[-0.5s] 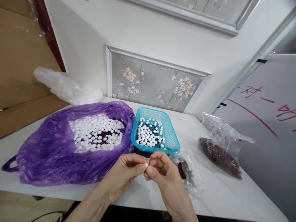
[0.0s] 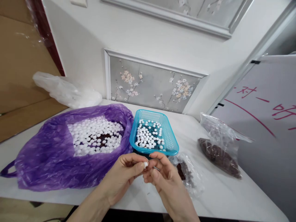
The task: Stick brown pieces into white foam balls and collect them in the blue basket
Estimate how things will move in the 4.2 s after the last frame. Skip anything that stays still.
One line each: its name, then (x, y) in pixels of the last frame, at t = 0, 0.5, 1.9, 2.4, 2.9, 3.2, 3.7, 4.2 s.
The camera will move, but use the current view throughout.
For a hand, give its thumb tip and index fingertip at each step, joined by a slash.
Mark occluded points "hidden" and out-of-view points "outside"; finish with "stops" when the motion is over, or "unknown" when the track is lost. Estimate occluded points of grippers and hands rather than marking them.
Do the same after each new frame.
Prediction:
white foam ball: (146, 165) (152, 165) hidden hidden hidden hidden hidden hidden
white foam ball: hidden hidden (130, 139) (147, 164) (147, 167) (147, 167) (146, 170) (145, 170)
left hand: (147, 164)/(149, 165) (156, 165)/(156, 168) (131, 140)/(132, 138) (149, 165)/(149, 164) (148, 169)/(148, 167) (147, 169)/(147, 165) (147, 172)/(147, 167) (147, 172)/(147, 170)
right hand: (153, 168)/(152, 158) (153, 163)/(155, 157) (179, 172)/(172, 179) (187, 165)/(180, 168) (183, 168)/(177, 167) (185, 169)/(177, 167) (158, 176)/(159, 176) (151, 176)/(150, 179)

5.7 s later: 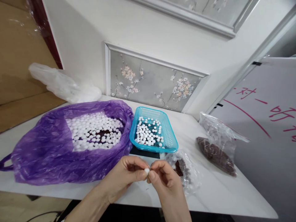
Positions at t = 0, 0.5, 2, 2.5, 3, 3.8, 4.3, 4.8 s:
white foam ball: (147, 171) (144, 156) hidden hidden hidden hidden hidden hidden
white foam ball: hidden hidden hidden hidden (122, 144) (144, 167) (143, 168) (144, 170)
left hand: (149, 173)/(148, 170) (146, 158)/(146, 152) (102, 135)/(109, 136) (102, 132)/(106, 130) (121, 144)/(121, 141) (144, 168)/(144, 166) (145, 171)/(144, 168) (147, 172)/(145, 170)
right hand: (150, 169)/(152, 172) (174, 166)/(170, 166) unknown

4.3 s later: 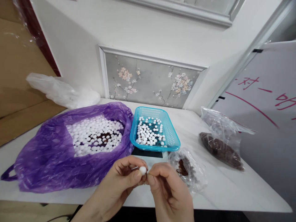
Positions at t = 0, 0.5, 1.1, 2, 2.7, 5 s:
white foam ball: (143, 170) (144, 172) (147, 173) (150, 174) (152, 175) hidden
left hand: (145, 173)/(144, 170) (146, 174)/(145, 172) (149, 174)/(149, 171) (151, 173)/(151, 173) (155, 180)/(154, 176) (96, 138)/(102, 139)
right hand: (152, 175)/(149, 181) (152, 174)/(149, 181) (156, 173)/(155, 174) (159, 170)/(156, 174) (157, 172)/(157, 174) unknown

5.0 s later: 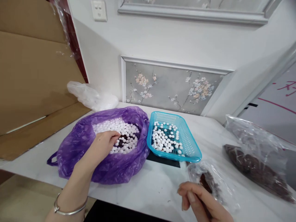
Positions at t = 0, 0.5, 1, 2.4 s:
left hand: (117, 137)/(122, 139) (119, 141)/(122, 141) (159, 176)/(159, 179) (165, 167)/(160, 160)

